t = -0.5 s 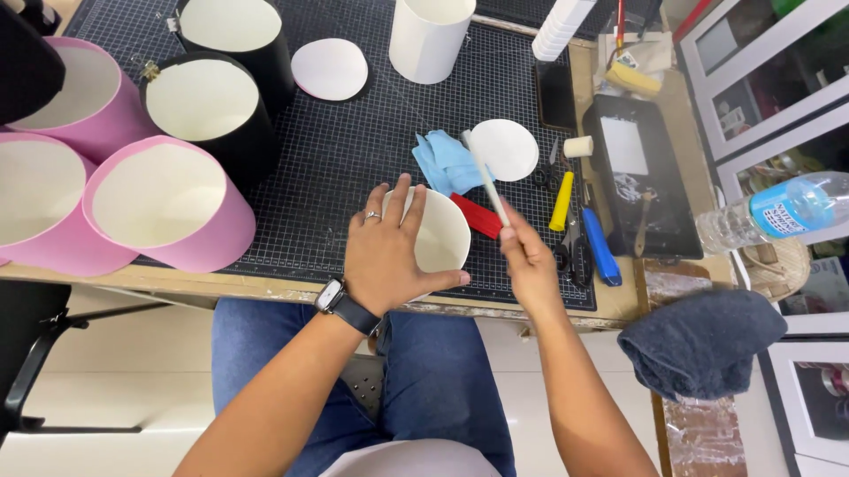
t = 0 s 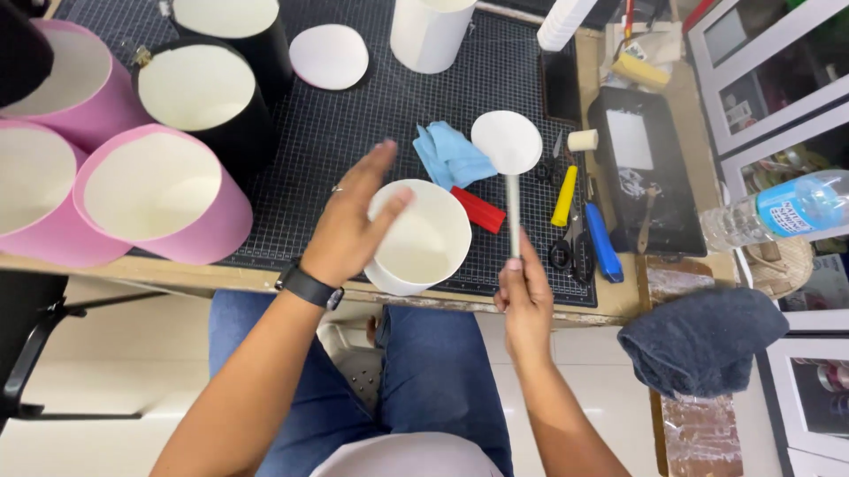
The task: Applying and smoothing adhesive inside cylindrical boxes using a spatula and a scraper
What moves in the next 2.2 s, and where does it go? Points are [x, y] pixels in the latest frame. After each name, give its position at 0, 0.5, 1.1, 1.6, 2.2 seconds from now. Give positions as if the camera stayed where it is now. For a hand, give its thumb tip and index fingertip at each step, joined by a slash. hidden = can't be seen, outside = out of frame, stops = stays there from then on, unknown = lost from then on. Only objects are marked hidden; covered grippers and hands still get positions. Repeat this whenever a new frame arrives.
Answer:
white cylindrical box: [418, 236] [414, 248] [423, 245] [529, 287] [520, 264]
left hand: [411, 196]/[398, 145] [366, 230]/[383, 189] [366, 224]/[389, 186] [468, 443]/[509, 392] [360, 358]/[455, 234]
right hand: [515, 265]/[518, 232] [522, 254]/[529, 231] [550, 219]/[529, 211] [551, 262]/[515, 200] [513, 259]/[512, 228]

